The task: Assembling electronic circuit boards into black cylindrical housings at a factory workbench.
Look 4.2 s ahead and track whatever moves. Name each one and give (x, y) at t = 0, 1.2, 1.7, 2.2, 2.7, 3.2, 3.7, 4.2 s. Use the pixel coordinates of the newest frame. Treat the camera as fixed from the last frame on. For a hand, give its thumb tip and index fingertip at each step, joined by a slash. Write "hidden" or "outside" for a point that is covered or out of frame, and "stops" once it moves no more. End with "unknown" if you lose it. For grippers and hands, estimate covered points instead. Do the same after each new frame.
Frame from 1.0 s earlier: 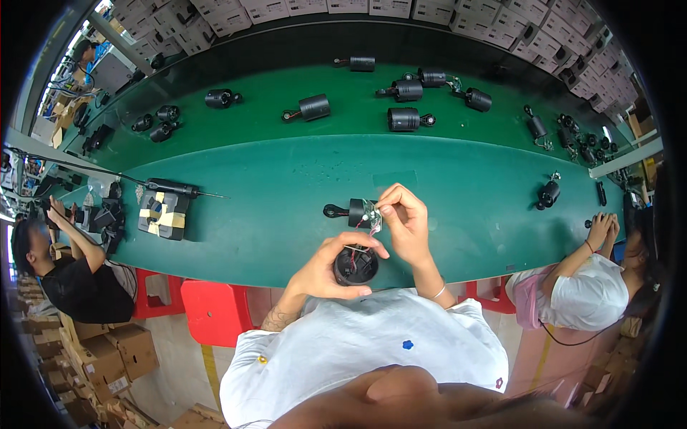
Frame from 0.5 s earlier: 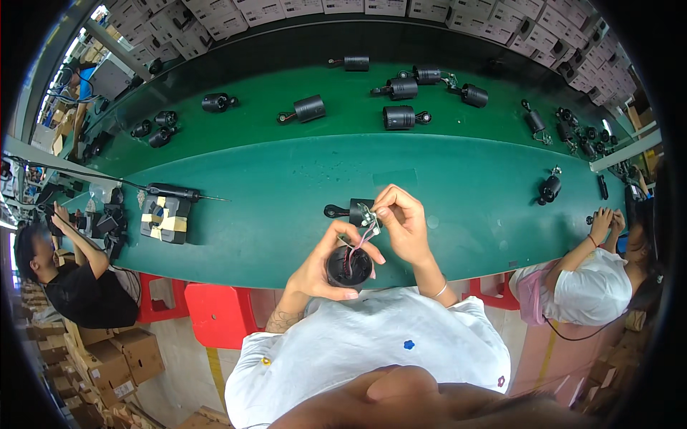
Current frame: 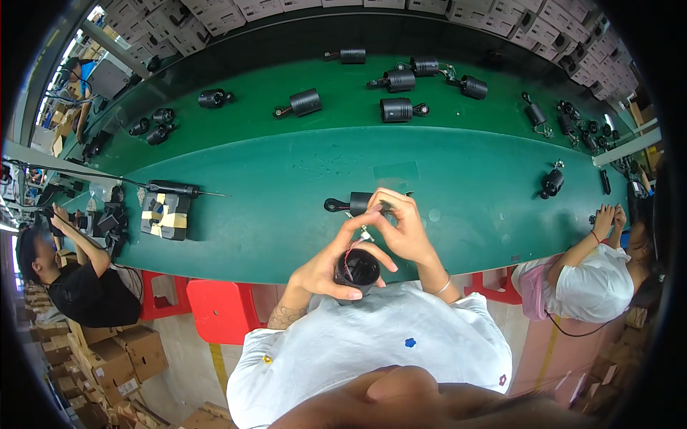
black cylindrical housing: (356, 269) (329, 268) (347, 264) (352, 268) (351, 250) (344, 255) (371, 251) (366, 234)
small green circuit board with wires: (374, 217) (363, 236) (369, 229) (362, 219) (355, 229) (366, 229) (376, 212) (366, 222)
left hand: (359, 299)/(372, 213) (338, 295)/(354, 240) (358, 292)/(361, 228) (353, 294)/(354, 226) (370, 275)/(354, 212) (358, 284)/(361, 221) (373, 279)/(370, 234) (389, 250)/(370, 209)
right hand: (368, 217)/(372, 219) (351, 222)/(351, 230) (370, 227)/(364, 217) (365, 227)/(368, 218) (361, 238)/(365, 230) (367, 236)/(371, 229) (380, 222)/(382, 217) (370, 233)/(370, 231)

